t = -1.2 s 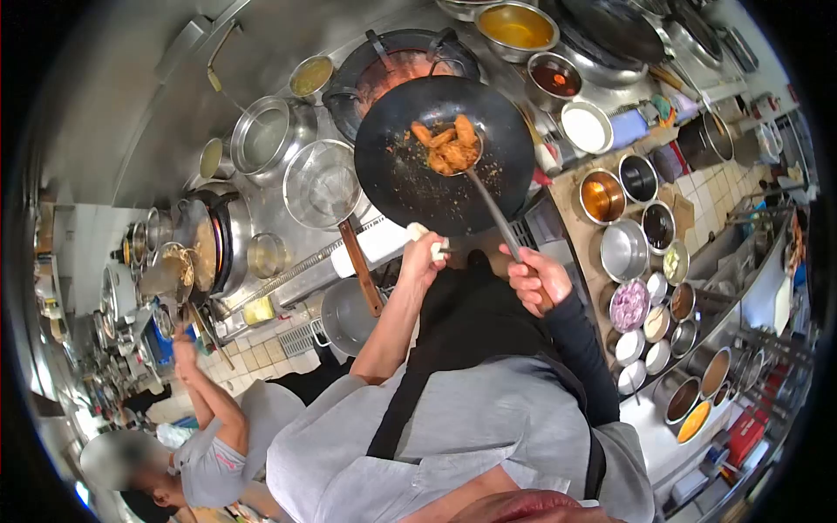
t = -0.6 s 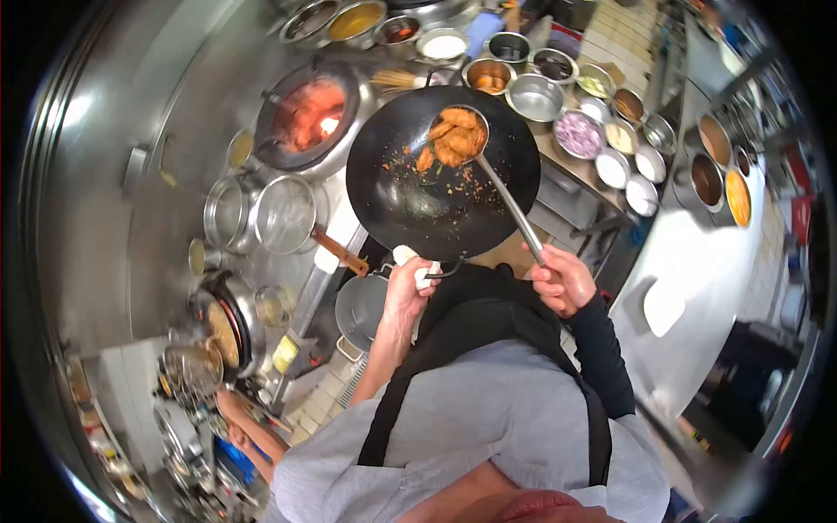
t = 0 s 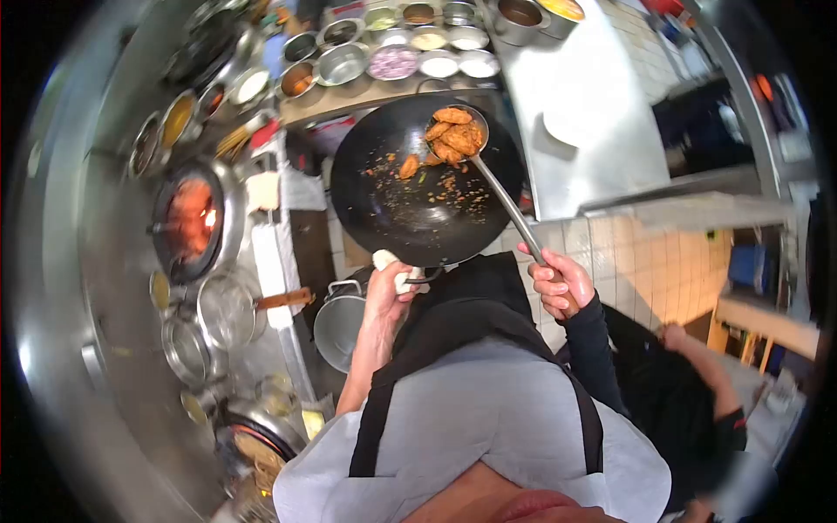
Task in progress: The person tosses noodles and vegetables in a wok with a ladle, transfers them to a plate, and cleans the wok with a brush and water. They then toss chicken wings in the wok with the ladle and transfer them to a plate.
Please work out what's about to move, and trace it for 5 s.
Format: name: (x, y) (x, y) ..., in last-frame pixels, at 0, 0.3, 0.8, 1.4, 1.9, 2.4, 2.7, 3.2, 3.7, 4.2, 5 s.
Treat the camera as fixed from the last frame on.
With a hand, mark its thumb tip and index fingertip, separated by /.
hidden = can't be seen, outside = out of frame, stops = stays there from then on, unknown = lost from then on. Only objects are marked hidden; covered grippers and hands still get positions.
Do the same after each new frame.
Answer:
black wok: (426, 180) (452, 187) (449, 181) (452, 172) (465, 166) (456, 164) (429, 171) (406, 221) (419, 192) (423, 191) (421, 181)
long steel ladle: (497, 188) (591, 180) (602, 163) (609, 160) (607, 164) (523, 167) (463, 185) (421, 238) (586, 164) (599, 162) (601, 166)
white folded cloth: (391, 267) (407, 271) (410, 268) (412, 254) (419, 246) (421, 243) (410, 247) (385, 289) (381, 269) (382, 265) (377, 257)
heap of fried chicken wings: (454, 135) (568, 115) (571, 120) stops
pair of fried chicken wings: (416, 165) (455, 167) (451, 162) (456, 152) (467, 146) (456, 145) (419, 161) (371, 226) (559, 106) (585, 113) hidden
left hand: (406, 266)/(409, 267) (421, 272)/(421, 272) (426, 265)/(424, 266) (427, 254)/(426, 252) (435, 244)/(431, 245) (436, 243)/(436, 242) (425, 246)/(424, 247) (398, 284)/(399, 288) (396, 266)/(392, 268) (396, 262)/(394, 264) (391, 254)/(391, 255)
right hand: (548, 251)/(524, 248) (592, 244)/(585, 238) (585, 215)/(584, 213) (594, 225)/(593, 215) (592, 228)/(605, 210) (541, 248)/(545, 233) (496, 248)/(491, 249) (491, 267)/(479, 277) (593, 242)/(588, 233) (583, 219)/(584, 215) (573, 265)/(579, 247)

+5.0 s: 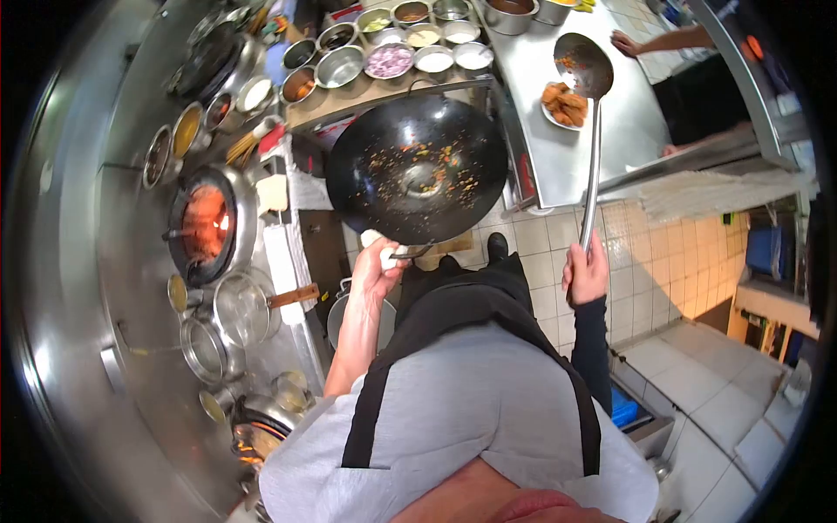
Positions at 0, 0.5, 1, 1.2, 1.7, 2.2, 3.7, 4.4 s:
black wok: (417, 170) (373, 150) (346, 165) (364, 137) (412, 52) (454, 5) (523, 5) outside
long steel ladle: (596, 141) (427, 125) (431, 156) (400, 131) (472, 85) (532, 90) (586, 123) (590, 130)
white folded cloth: (378, 246) (359, 238) (318, 249) (334, 227) (363, 125) (385, 45) (452, 25) (408, 32)
left hand: (392, 243)/(392, 244) (374, 237)/(373, 236) (331, 250)/(333, 250) (348, 228)/(349, 228) (378, 130)/(379, 128) (399, 50)/(398, 52) (465, 36)/(464, 33) (424, 39)/(418, 37)
right hand: (575, 245)/(581, 227) (451, 200)/(458, 174) (525, 209)/(507, 179) (461, 199)/(457, 169) (534, 158)/(529, 128) (587, 175)/(586, 144) (584, 207)/(598, 185) (554, 213)/(560, 211)

